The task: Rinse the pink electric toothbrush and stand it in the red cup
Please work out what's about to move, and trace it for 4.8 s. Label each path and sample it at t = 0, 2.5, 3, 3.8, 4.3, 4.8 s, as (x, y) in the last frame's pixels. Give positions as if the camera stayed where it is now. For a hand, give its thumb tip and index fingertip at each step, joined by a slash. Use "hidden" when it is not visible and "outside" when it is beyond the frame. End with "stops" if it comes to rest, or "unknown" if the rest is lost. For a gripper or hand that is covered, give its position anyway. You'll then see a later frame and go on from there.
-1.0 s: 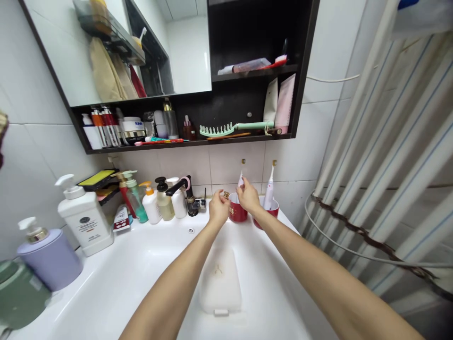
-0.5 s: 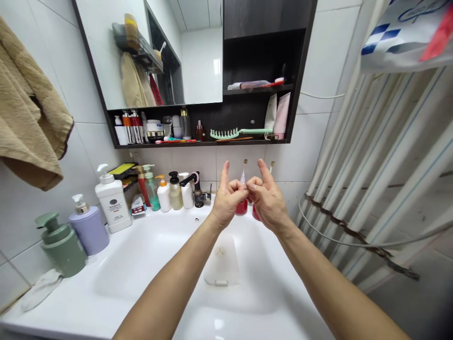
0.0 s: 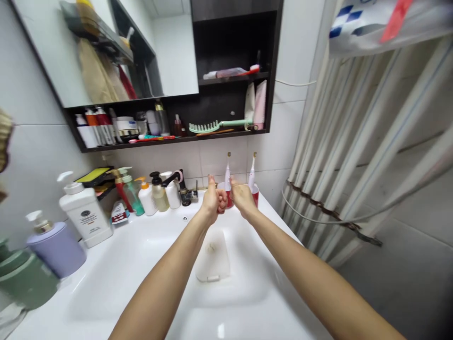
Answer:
pink and blue electric toothbrush: (251, 179) hidden hidden (214, 244) (215, 240) (218, 253)
red cup with gold handle: (254, 196) hidden hidden (222, 238) stops
white toothbrush head with brownish bristles: (254, 159) hidden hidden (200, 205) (192, 202) (190, 205)

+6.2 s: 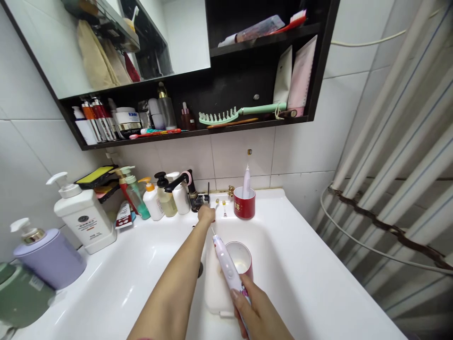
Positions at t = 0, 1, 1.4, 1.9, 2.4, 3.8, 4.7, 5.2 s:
pink and blue electric toothbrush: (229, 271) (232, 304) (232, 296) (235, 297) (234, 299) (252, 240) (281, 185) (275, 187)
red cup with gold handle: (239, 262) (239, 262) (239, 262) (239, 262) (239, 262) (257, 282) (281, 211) (282, 209)
pink and blue electric toothbrush: (246, 182) (246, 182) (246, 182) (246, 182) (246, 182) (246, 182) (246, 182) (243, 203)
red cup with gold handle: (244, 203) (244, 203) (244, 203) (244, 203) (244, 203) (244, 203) (244, 203) (243, 227)
white toothbrush head with yellow bristles: (224, 208) (194, 227) (201, 220) (207, 220) (208, 218) (250, 199) (279, 159) (271, 159)
right hand: (230, 288)/(225, 286) (229, 299)/(231, 312) (229, 294)/(228, 306) (230, 289)/(229, 302) (231, 290)/(227, 302) (246, 236)/(247, 246) (276, 189)/(275, 190) (255, 205)/(258, 198)

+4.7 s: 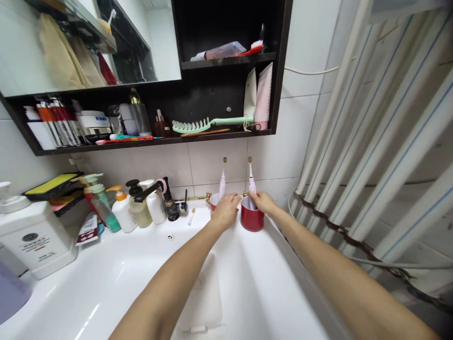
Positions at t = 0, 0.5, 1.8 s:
pink and blue electric toothbrush: (222, 186) (218, 209) (201, 293)
red cup with gold handle: (216, 204) (215, 235) (195, 277)
left hand: (236, 209)/(241, 202) (211, 239)/(215, 238) (177, 244)/(181, 247)
right hand: (248, 194)/(248, 196) (226, 212)/(230, 204) (187, 297)/(185, 305)

